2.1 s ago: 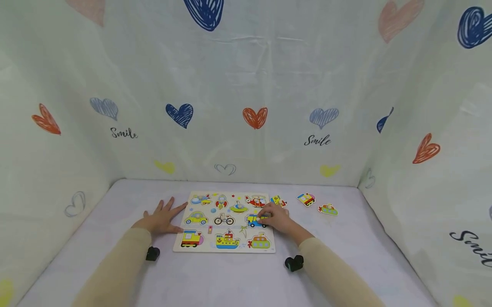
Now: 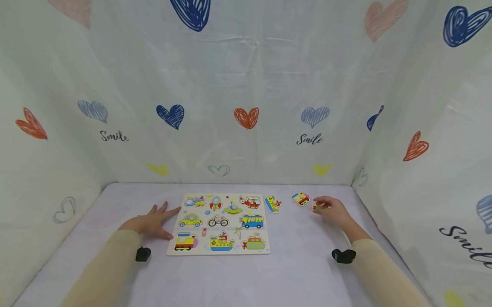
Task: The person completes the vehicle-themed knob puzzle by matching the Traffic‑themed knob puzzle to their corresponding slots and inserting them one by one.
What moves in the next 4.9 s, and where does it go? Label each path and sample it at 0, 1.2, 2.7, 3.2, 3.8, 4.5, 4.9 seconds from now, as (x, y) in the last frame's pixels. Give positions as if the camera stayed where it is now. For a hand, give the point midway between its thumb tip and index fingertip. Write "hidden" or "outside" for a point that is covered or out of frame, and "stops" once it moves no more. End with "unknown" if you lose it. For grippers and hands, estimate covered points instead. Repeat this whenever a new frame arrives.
yellow and red train puzzle piece: (301, 199) (300, 199) (285, 202) (275, 205) (258, 212) (232, 225) (217, 231)
right hand: (313, 207) (302, 200) (285, 202) (274, 207) (255, 215) (228, 228) (215, 234)

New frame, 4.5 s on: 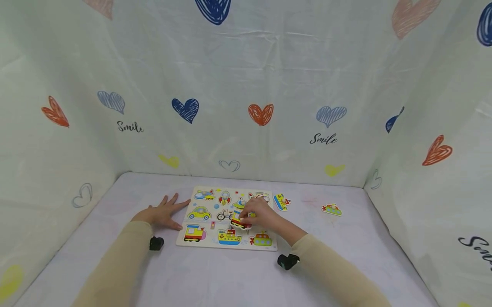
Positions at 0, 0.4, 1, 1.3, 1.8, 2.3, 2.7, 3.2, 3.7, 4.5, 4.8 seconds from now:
yellow and red train puzzle piece: (241, 221) (226, 225) (210, 231) (203, 231) (195, 232) stops
right hand: (237, 223) (224, 229) (207, 234) (199, 234) (194, 234) (189, 234) (189, 235) (188, 236) (188, 236) (198, 229) (211, 224)

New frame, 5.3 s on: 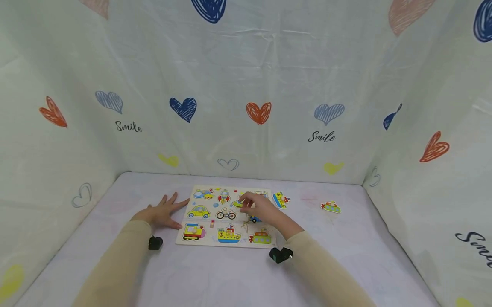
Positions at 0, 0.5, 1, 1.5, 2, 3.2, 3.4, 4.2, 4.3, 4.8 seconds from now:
yellow and blue ship puzzle piece: (281, 200) (280, 200) (280, 201) (280, 200) (280, 200) (270, 196) (262, 199) (245, 211) (242, 211) (232, 223)
right hand: (237, 209) (259, 202) (276, 199) (281, 201) (281, 201) (268, 195) (261, 197) (240, 209) (237, 211) (227, 222)

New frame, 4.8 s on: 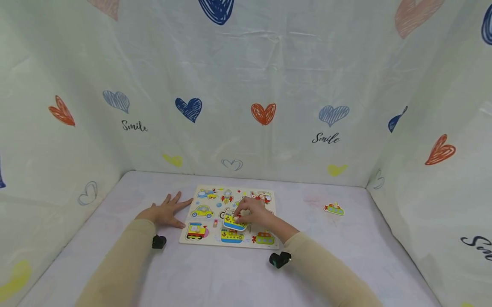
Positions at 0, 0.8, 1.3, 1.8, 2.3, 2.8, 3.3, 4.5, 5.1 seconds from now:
yellow and blue ship puzzle piece: (235, 223) (232, 233) stops
right hand: (230, 222) (227, 234) (226, 236) (226, 236) (226, 237) (236, 227) (260, 221) (319, 214) (332, 211)

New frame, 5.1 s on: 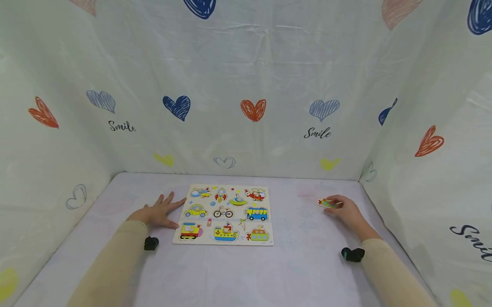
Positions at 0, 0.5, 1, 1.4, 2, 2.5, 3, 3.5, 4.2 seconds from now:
green submarine puzzle piece: (328, 204) (328, 203) (327, 203) (324, 204) (303, 210) (287, 219) (266, 233) (258, 236) (257, 236)
right hand: (325, 206) (329, 205) (331, 204) (328, 203) (306, 208) (287, 217) (266, 231) (258, 235) (255, 236)

